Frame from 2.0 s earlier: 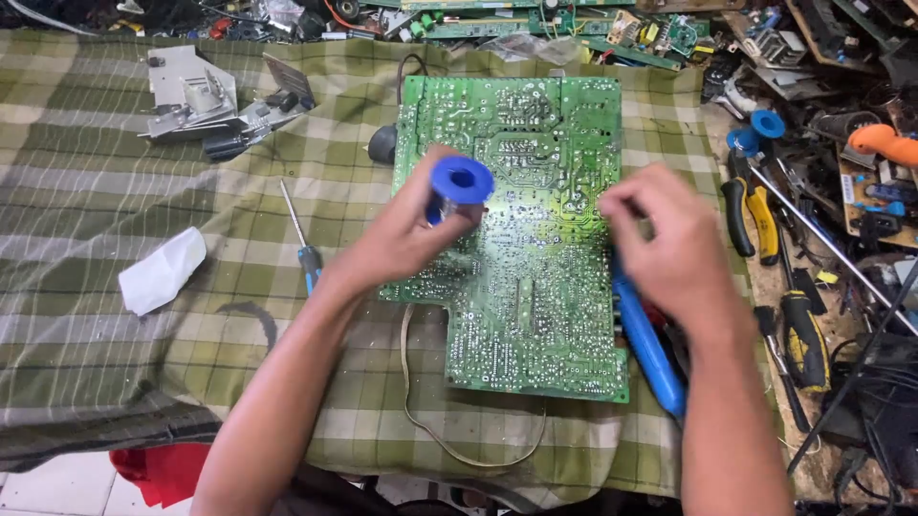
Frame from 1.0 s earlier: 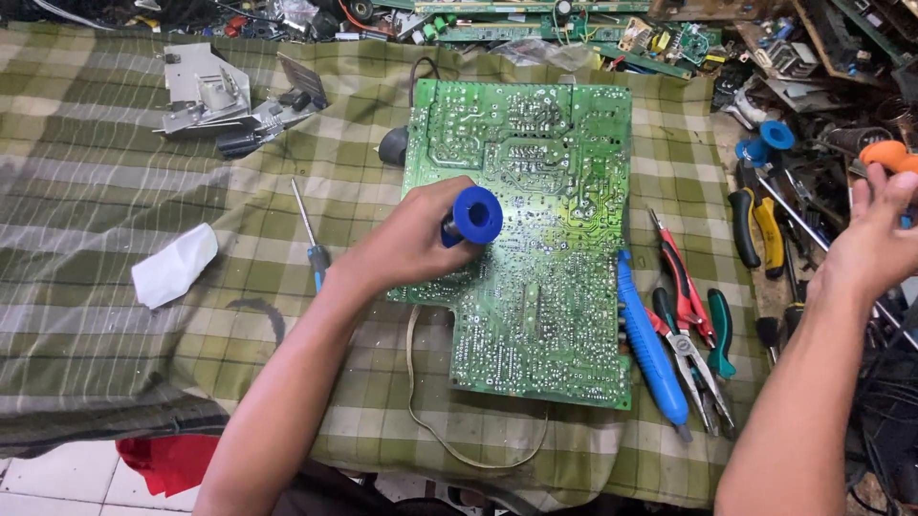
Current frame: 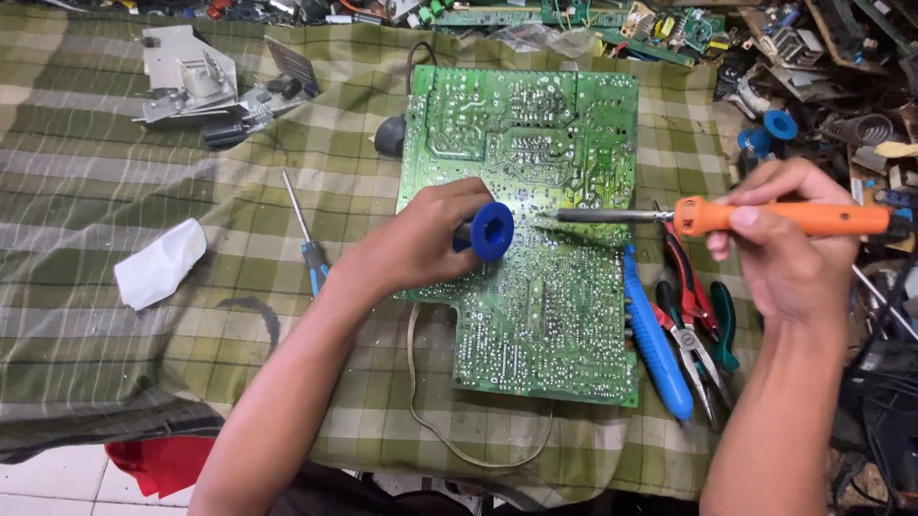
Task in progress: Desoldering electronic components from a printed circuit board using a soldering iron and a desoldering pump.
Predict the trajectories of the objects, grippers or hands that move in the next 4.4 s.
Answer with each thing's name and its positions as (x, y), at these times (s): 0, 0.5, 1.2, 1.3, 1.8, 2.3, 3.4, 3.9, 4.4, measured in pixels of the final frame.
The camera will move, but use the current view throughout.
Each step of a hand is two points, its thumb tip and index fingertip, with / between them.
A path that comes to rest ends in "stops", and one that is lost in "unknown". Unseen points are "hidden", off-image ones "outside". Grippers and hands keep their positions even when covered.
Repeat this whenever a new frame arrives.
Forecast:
blue solder wire spool: (488, 232) (494, 239) (496, 237) (498, 238) (498, 239) (501, 239) (501, 241) (499, 237) (508, 246)
right hand: (738, 209)/(756, 209) (716, 215)/(732, 215) (716, 220)/(733, 217) (715, 222)/(733, 218) (719, 227)/(735, 224) (720, 227)/(732, 226) (721, 225)/(740, 225) (731, 225)/(747, 225) (731, 225)/(749, 225)

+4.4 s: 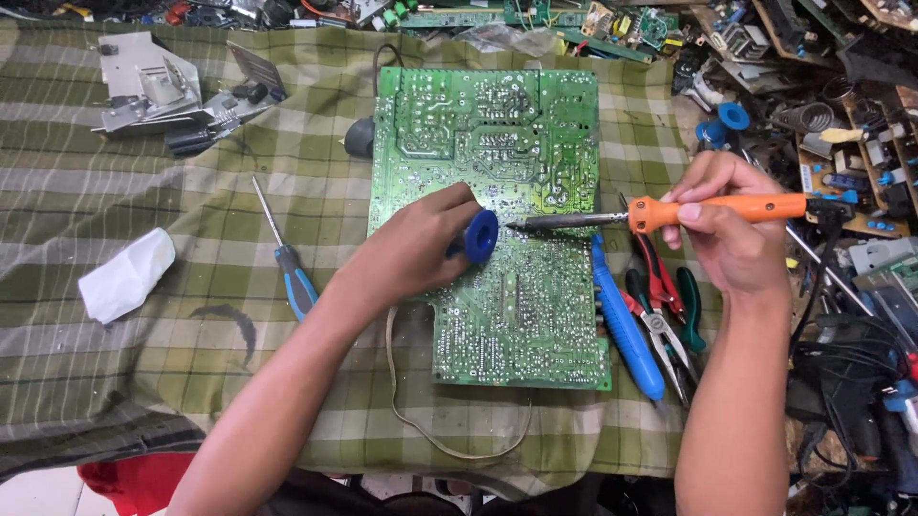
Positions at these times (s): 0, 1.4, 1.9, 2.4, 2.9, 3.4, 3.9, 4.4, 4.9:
blue solder wire spool: (478, 236) (484, 235) (481, 231) (484, 236) (480, 229) (458, 213) (448, 206) (460, 226) (461, 236)
orange-handled soldering iron: (657, 214) (658, 214) (655, 214) (653, 213) (653, 214) (657, 214) (722, 177) (730, 361) (624, 362)
left hand: (467, 247)/(473, 235) (476, 246)/(475, 235) (470, 245)/(471, 230) (470, 246)/(473, 231) (466, 240)/(465, 227) (452, 226)/(445, 219) (441, 223)/(436, 216) (461, 244)/(461, 231) (464, 257)/(467, 236)
right hand: (683, 205)/(700, 204) (684, 207)/(699, 206) (683, 206)/(700, 206) (682, 206)/(699, 206) (682, 206)/(697, 207) (685, 205)/(702, 205) (797, 171)/(789, 177) (757, 394)/(770, 384) (624, 384)/(639, 382)

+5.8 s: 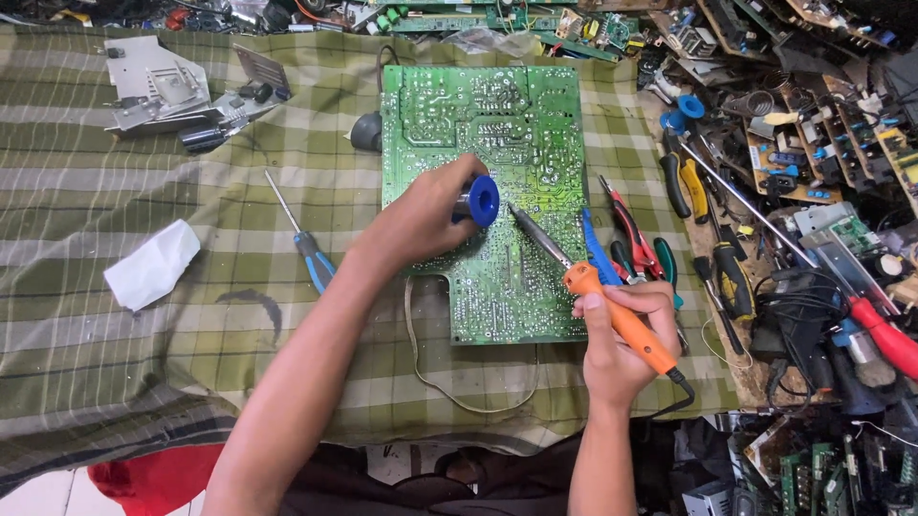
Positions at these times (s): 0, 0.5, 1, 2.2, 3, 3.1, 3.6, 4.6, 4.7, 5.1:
blue solder wire spool: (479, 202) (483, 202) (485, 204) (484, 201) (489, 220) (487, 214) (473, 204) (482, 204) stops
orange-handled soldering iron: (585, 284) (584, 284) (587, 283) (695, 311) (774, 323) (824, 331) (654, 299) (586, 279) stops
left hand: (480, 226)/(488, 186) (481, 227)/(487, 186) (480, 227)/(490, 184) (485, 217)/(485, 191) (502, 233)/(502, 224) (498, 227)/(499, 220) (473, 226)/(483, 186) (475, 227)/(487, 181) stops
right hand: (595, 292)/(608, 300) (594, 293)/(606, 302) (597, 293)/(610, 301) (715, 336)/(720, 334) (808, 372)/(810, 356) (841, 396)/(840, 377) (660, 317)/(677, 314) (594, 292)/(606, 290) stops

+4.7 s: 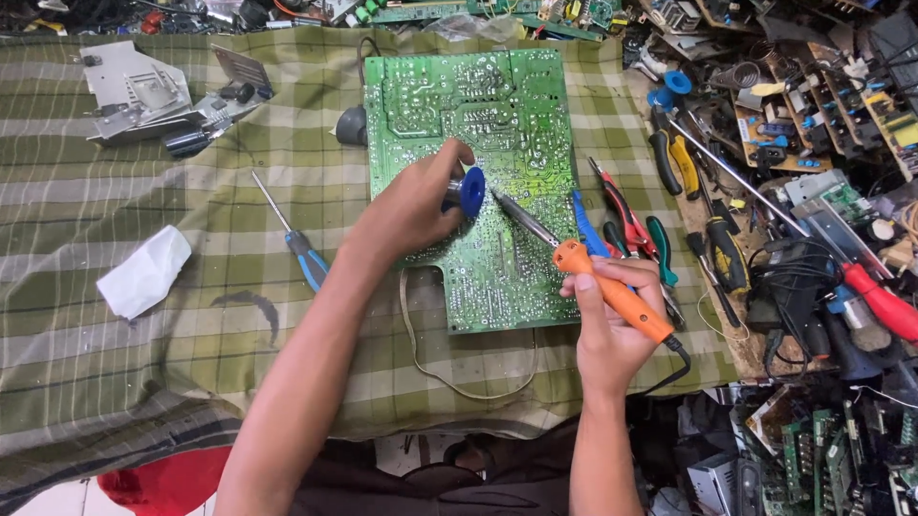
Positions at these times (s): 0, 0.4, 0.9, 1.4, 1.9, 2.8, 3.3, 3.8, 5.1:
blue solder wire spool: (468, 193) (469, 194) (462, 185) (430, 154) (425, 141) (417, 136) (419, 137) (419, 139) (397, 146)
orange-handled soldering iron: (577, 261) (578, 262) (615, 246) (748, 106) (791, 12) (835, 51) (774, 61) (767, 82) (767, 86)
left hand: (463, 215)/(471, 168) (458, 215)/(471, 167) (456, 207)/(465, 158) (437, 173)/(433, 137) (432, 160)/(424, 121) (422, 154)/(417, 108) (423, 157)/(418, 111) (424, 160)/(420, 115) (408, 167)/(398, 128)
right hand: (584, 273)/(596, 270) (587, 273)/(598, 271) (633, 256)/(661, 251) (816, 97)/(813, 94) outside (887, 22)/(847, 41) (800, 34)/(805, 36) (795, 74)/(795, 81) (751, 193)/(749, 176)

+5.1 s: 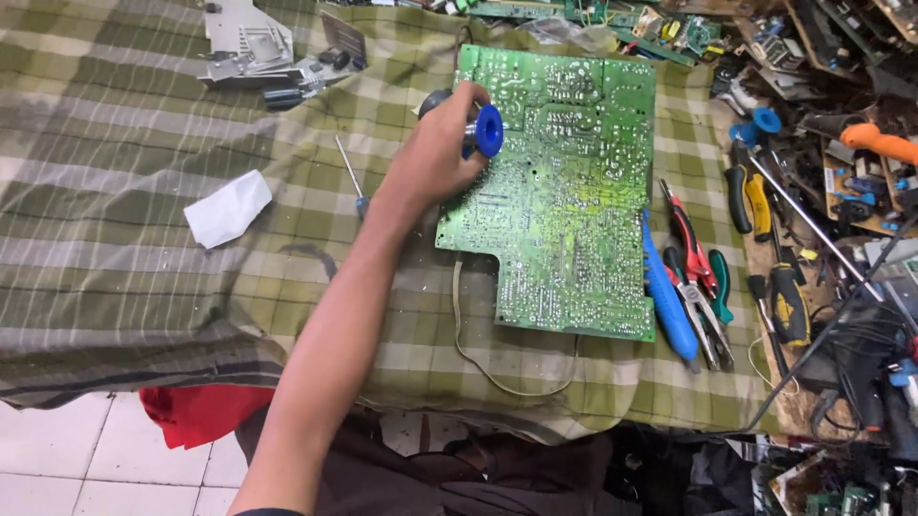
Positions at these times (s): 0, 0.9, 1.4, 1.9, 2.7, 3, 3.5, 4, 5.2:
blue solder wire spool: (483, 132) (485, 134) (494, 140) (522, 153) (583, 383) (567, 401) (488, 311) (567, 145) (525, 153)
red and black long-nose pliers: (691, 294) (691, 294) (691, 294) (691, 294) (691, 294) (691, 294) (691, 294) (691, 294) (715, 260)
left hand: (489, 154)/(489, 115) (490, 154)/(490, 113) (498, 160)/(499, 124) (525, 171)/(523, 144) (602, 404)/(601, 375) (577, 416)/(574, 394) (502, 328)/(515, 302) (558, 166)/(566, 141) (524, 166)/(535, 142)

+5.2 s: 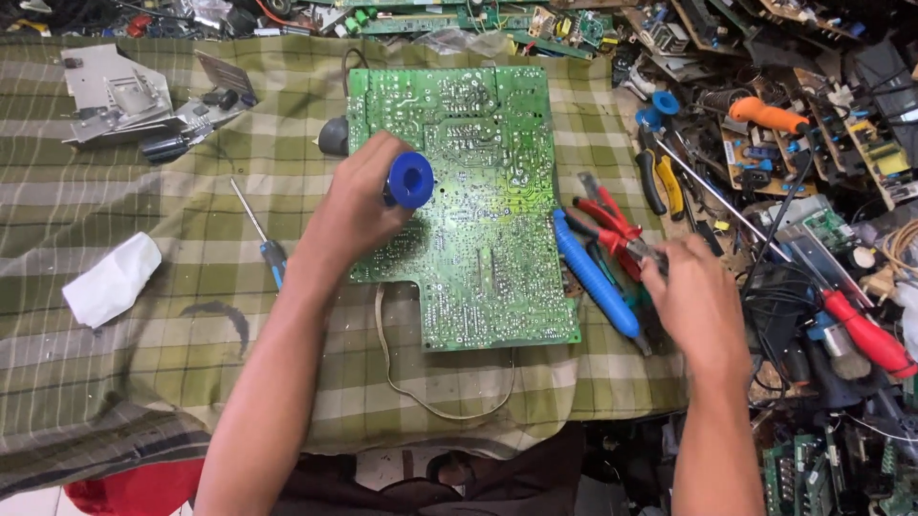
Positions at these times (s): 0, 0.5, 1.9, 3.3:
blue solder wire spool: (407, 182) (404, 178) (290, 191) (290, 191)
blue desoldering pump: (588, 275) (584, 265) (662, 397) outside
left hand: (418, 192)/(420, 167) (411, 187)/(413, 167) (336, 174)/(234, 114) outside
right hand: (647, 266)/(655, 256) (586, 290)/(596, 262) (663, 498)/(651, 446) unknown

